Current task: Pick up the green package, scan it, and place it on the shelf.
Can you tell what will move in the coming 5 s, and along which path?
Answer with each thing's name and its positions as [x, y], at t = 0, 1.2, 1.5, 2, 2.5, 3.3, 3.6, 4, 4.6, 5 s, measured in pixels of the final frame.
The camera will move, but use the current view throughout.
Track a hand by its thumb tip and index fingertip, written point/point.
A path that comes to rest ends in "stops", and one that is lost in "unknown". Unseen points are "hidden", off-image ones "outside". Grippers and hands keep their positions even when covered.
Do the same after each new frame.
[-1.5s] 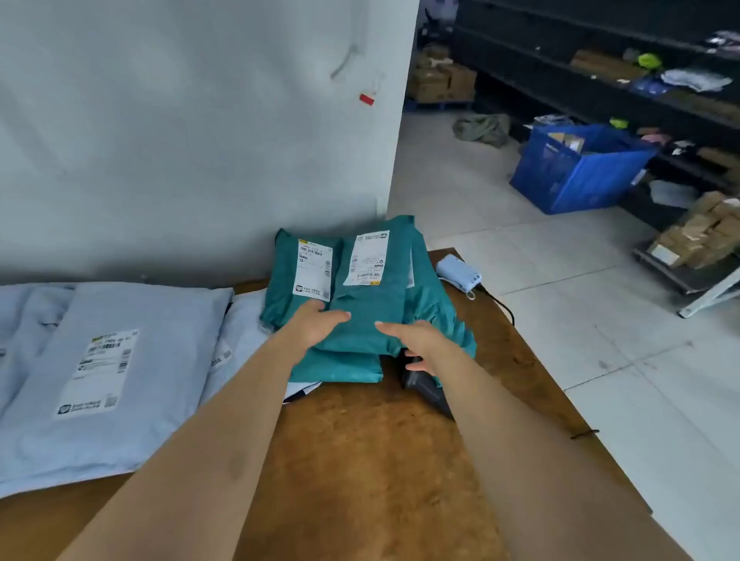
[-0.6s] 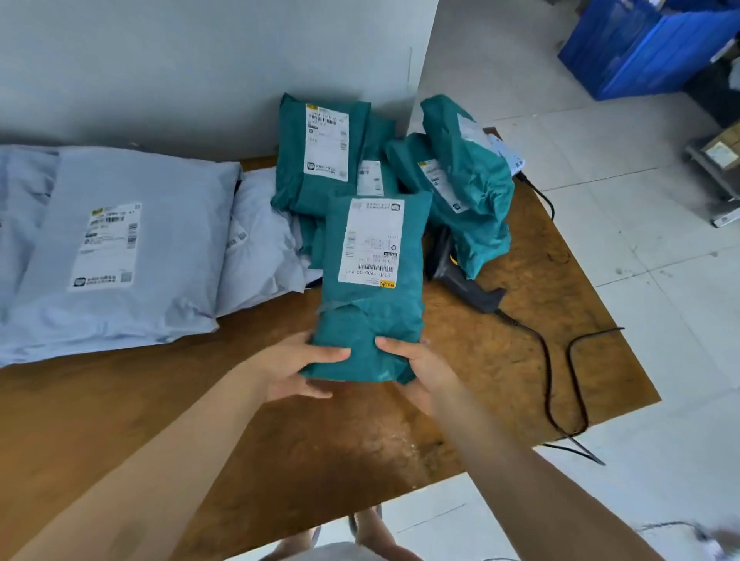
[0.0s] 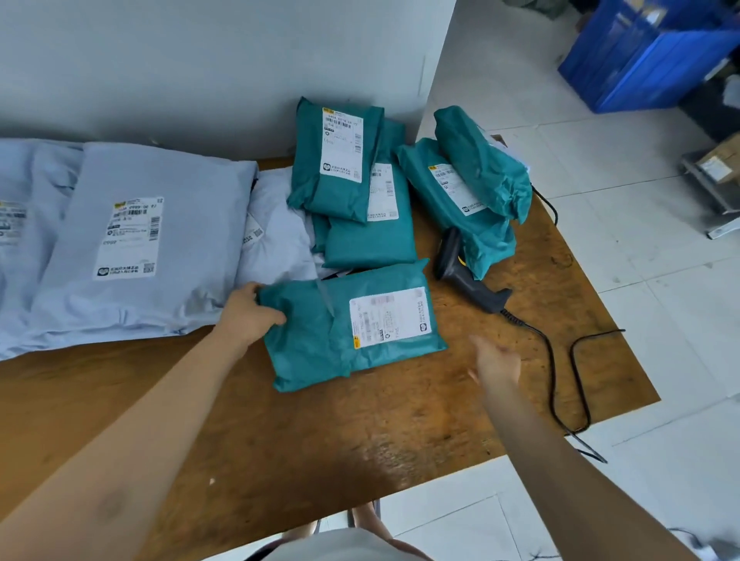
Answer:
green mailer package: [353, 324] [344, 367] [347, 373] [346, 373] [348, 374] [359, 369] [380, 350] [671, 318] outside outside
black barcode scanner: [465, 278] [430, 392] [413, 422] [415, 426] [423, 356] [461, 334] stops
left hand: [287, 317]/[278, 296] [301, 300]/[295, 286] [304, 312]/[286, 294] [300, 323]/[267, 301] [304, 348]/[274, 359] [332, 363]/[316, 360] [363, 357]/[354, 311] [642, 333]/[647, 263] outside outside
right hand: [469, 334]/[488, 340] [420, 428]/[418, 411] [400, 449]/[401, 440] [399, 452]/[399, 443] [414, 395]/[423, 374] [375, 334]/[384, 339] [394, 347]/[399, 332] [712, 355]/[721, 335] outside outside

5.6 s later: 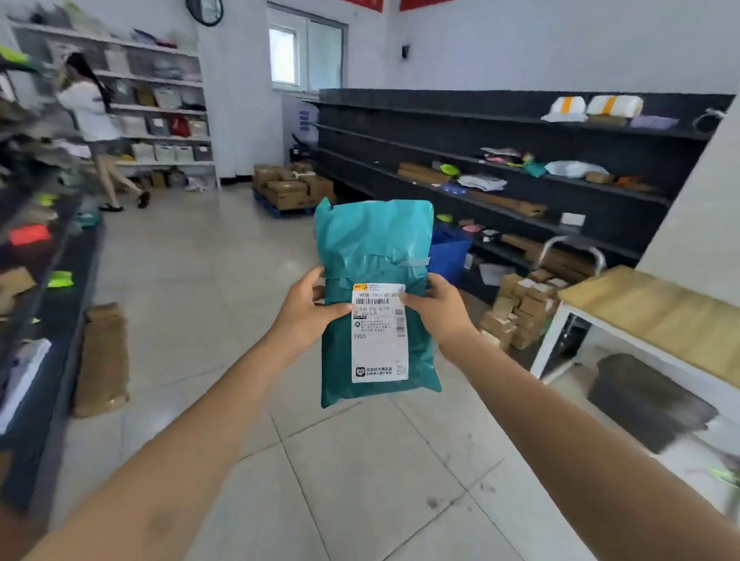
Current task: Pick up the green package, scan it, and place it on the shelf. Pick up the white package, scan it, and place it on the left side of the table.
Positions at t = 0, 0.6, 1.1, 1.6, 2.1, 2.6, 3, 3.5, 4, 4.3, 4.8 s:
green mailer package: [377, 298] [149, 178] outside outside outside outside outside hidden hidden hidden hidden
left hand: [353, 309]/[342, 270] [132, 184]/[118, 159] outside outside outside outside outside unknown
right hand: [398, 296]/[404, 285] [168, 179]/[167, 171] outside outside outside outside outside outside unknown

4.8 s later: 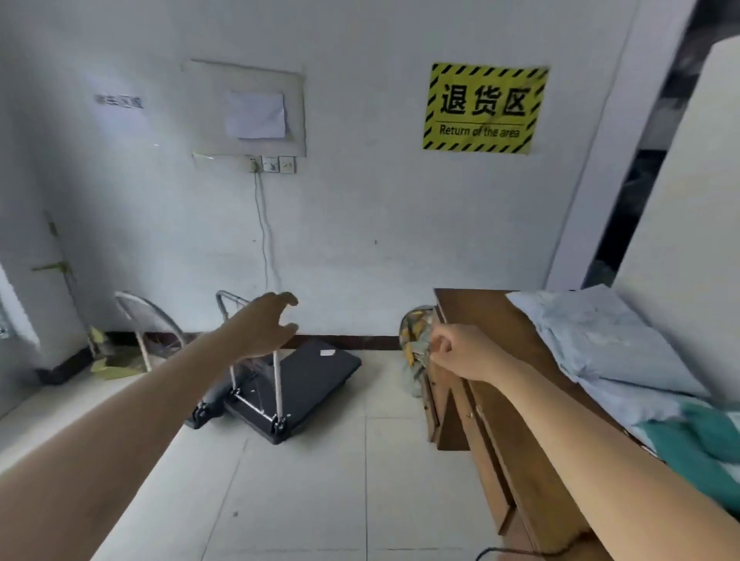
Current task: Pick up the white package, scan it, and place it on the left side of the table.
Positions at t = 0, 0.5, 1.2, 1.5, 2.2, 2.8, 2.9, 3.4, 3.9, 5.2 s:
black barcode scanner: [637, 526] [637, 526] [637, 526] [637, 526] [637, 526] [637, 526] [637, 526] [637, 526] [642, 521] [540, 361]
large white mailer package: [630, 359] [630, 359] [630, 359] [630, 359] [630, 359] [608, 358] [604, 358] [556, 407] [554, 409] [536, 383]
left hand: [295, 325]/[297, 301] [494, 295]/[496, 286] [637, 345]/[647, 347] [691, 379]/[701, 381] [684, 379]/[699, 370] [617, 340]/[594, 333] [608, 339]/[592, 337] [541, 377]/[546, 378] [538, 379]/[536, 377] [524, 361]/[524, 357]
right hand: [431, 353]/[427, 343] [603, 350]/[606, 345] [685, 422]/[702, 433] [688, 437]/[705, 452] [713, 402]/[735, 409] [629, 352]/[632, 370] [620, 356]/[630, 374] [602, 431]/[612, 444] [610, 501]/[658, 543] [528, 355]/[534, 358]

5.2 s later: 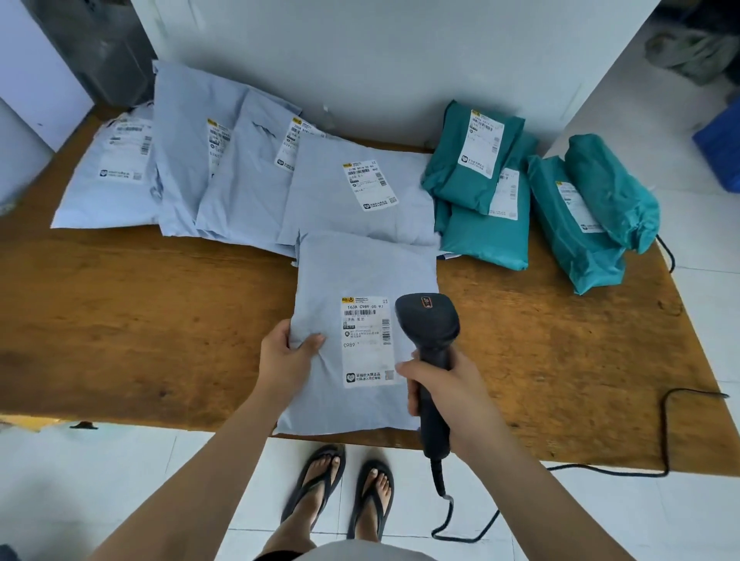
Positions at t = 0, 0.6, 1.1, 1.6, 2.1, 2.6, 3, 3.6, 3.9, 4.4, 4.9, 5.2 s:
black barcode scanner: [431, 359] [354, 332] [281, 319] [286, 286] [439, 274] [414, 290] [366, 364] [358, 371] [352, 373] stops
large white mailer package: [361, 333] [149, 322] [72, 317] stops
flat white mailer package: [358, 191] [358, 191] [358, 191] [358, 191] [361, 198] [343, 266] [322, 356] [322, 357] [323, 356] stops
left hand: [321, 332]/[311, 326] [58, 306]/[50, 311] outside [207, 223]/[202, 203] [331, 216]/[277, 200] [287, 282]/[291, 269] [264, 387]/[261, 381] [266, 353]/[255, 361] [264, 353]/[255, 356] [265, 351]/[253, 355] [272, 355]/[252, 354] [259, 342]/[253, 330]
right hand: [396, 366]/[406, 359] [317, 342]/[329, 337] [251, 331]/[265, 326] [256, 296]/[269, 296] [403, 274]/[417, 279] [377, 286]/[389, 289] [337, 361]/[344, 364] [330, 367]/[335, 366] [324, 370]/[332, 370] stops

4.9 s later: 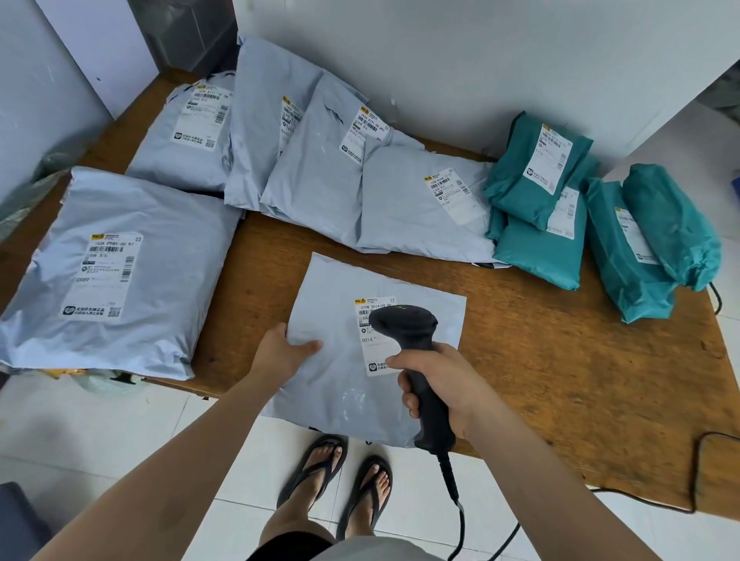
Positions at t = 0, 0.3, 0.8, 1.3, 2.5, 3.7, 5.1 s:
black barcode scanner: [419, 365] [420, 365] [379, 355] [339, 331] [543, 284] [410, 353] [350, 289]
flat white mailer package: [363, 347] [361, 342] [134, 295] [140, 303] [143, 277] stops
white mailer package: [425, 206] [425, 206] [425, 206] [425, 206] [432, 196] [344, 332] [67, 263]
left hand: [322, 338]/[299, 334] [314, 323]/[307, 311] [24, 265]/outside [185, 289]/[138, 245] [397, 202]/[370, 208] [293, 315]/[283, 309] [0, 202]/outside
right hand: [386, 363]/[392, 365] [387, 359]/[395, 360] [340, 350]/[352, 356] [299, 330]/[317, 338] [507, 272]/[518, 282] [377, 342]/[386, 345] [303, 288]/[326, 299]

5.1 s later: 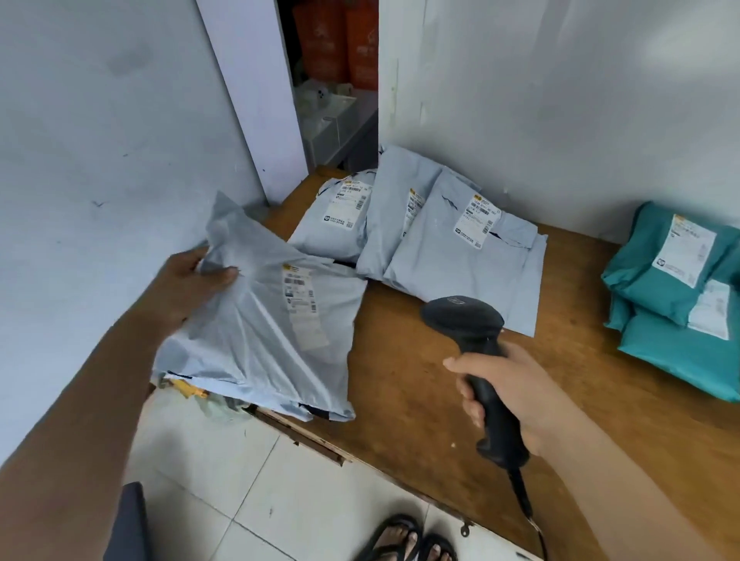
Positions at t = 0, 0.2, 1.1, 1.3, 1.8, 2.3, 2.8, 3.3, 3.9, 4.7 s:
black barcode scanner: [483, 368] [471, 380] [394, 348] [347, 342] [316, 319] [265, 280] [283, 305] [260, 309] [354, 344] [377, 296]
flat white mailer package: [260, 401] [260, 401] hidden hidden hidden hidden [183, 316] [172, 305] hidden hidden
white mailer package: [272, 318] [232, 316] [243, 324] [240, 329] [234, 326] [158, 285] hidden hidden [248, 309] [249, 295]
left hand: [235, 270]/[233, 274] [189, 283]/[182, 288] [205, 315]/[189, 326] [203, 314]/[184, 331] [167, 302]/[167, 327] [148, 267]/[153, 256] [152, 330]/[154, 331] [151, 315]/[159, 309] [234, 296]/[225, 305] [251, 229]/[234, 208]
right hand: [440, 361]/[460, 374] [431, 373]/[453, 384] [366, 353]/[372, 351] [325, 347]/[324, 336] [293, 334]/[297, 321] [242, 311]/[251, 285] [272, 323]/[262, 308] [245, 316]/[236, 308] [338, 344]/[337, 335] [354, 301]/[358, 289]

